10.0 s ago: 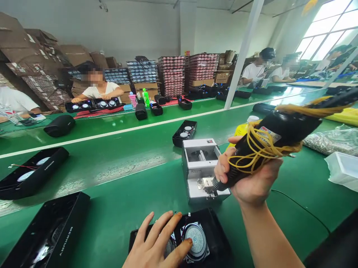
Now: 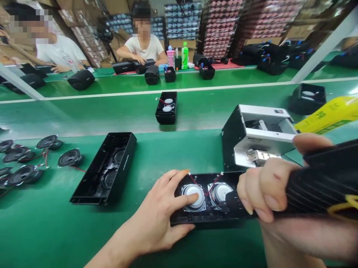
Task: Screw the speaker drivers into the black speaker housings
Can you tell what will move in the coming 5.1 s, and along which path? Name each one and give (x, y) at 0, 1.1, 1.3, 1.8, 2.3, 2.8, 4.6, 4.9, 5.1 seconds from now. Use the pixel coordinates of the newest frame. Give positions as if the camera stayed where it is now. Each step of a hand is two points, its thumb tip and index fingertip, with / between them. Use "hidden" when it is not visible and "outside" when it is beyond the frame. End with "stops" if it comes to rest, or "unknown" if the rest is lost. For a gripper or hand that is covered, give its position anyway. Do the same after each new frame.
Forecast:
black electric screwdriver with yellow cord: (313, 190) (259, 185) (256, 187) (271, 215) (322, 202) outside hidden (245, 204) (219, 196)
black speaker housing with two fitted drivers: (211, 197) (211, 197) (211, 197) (211, 197) (204, 200) (204, 201) (211, 198) (203, 199) (202, 198)
left hand: (185, 223)/(198, 199) (191, 223)/(198, 200) (191, 224)/(198, 200) (193, 226)/(198, 201) (183, 218)/(198, 200) (178, 214)/(187, 198) (185, 228)/(189, 199) (189, 229)/(190, 199) (191, 230)/(192, 200)

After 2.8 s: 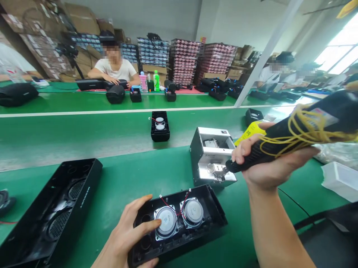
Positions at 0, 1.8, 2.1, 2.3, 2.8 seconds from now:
black electric screwdriver with yellow cord: (291, 136) hidden (184, 224) (170, 220) (160, 221)
black speaker housing with two fitted drivers: (176, 223) (187, 215) (184, 216) stops
left hand: (151, 248)/(159, 225) (158, 262)/(161, 225) (163, 262)/(163, 224) stops

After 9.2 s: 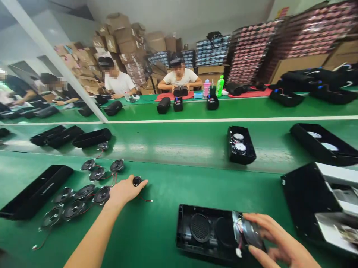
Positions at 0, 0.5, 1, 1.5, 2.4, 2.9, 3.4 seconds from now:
round speaker driver with red wire: (136, 182) (148, 199) (146, 208) (200, 231) stops
round speaker driver with red wire: hidden (246, 243) (240, 240) (237, 241) (228, 236) stops
left hand: (142, 180)/(135, 180) (151, 196)/(145, 186) (150, 211)/(145, 201) (195, 240)/(205, 220) (195, 228)/(206, 225) (193, 230)/(207, 227) (194, 231)/(205, 227)

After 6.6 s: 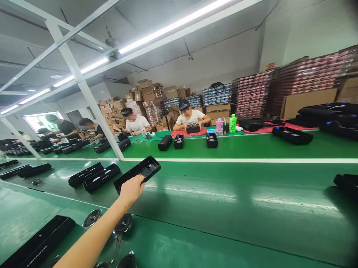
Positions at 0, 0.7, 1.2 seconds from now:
black speaker housing: (138, 174) (146, 238) outside

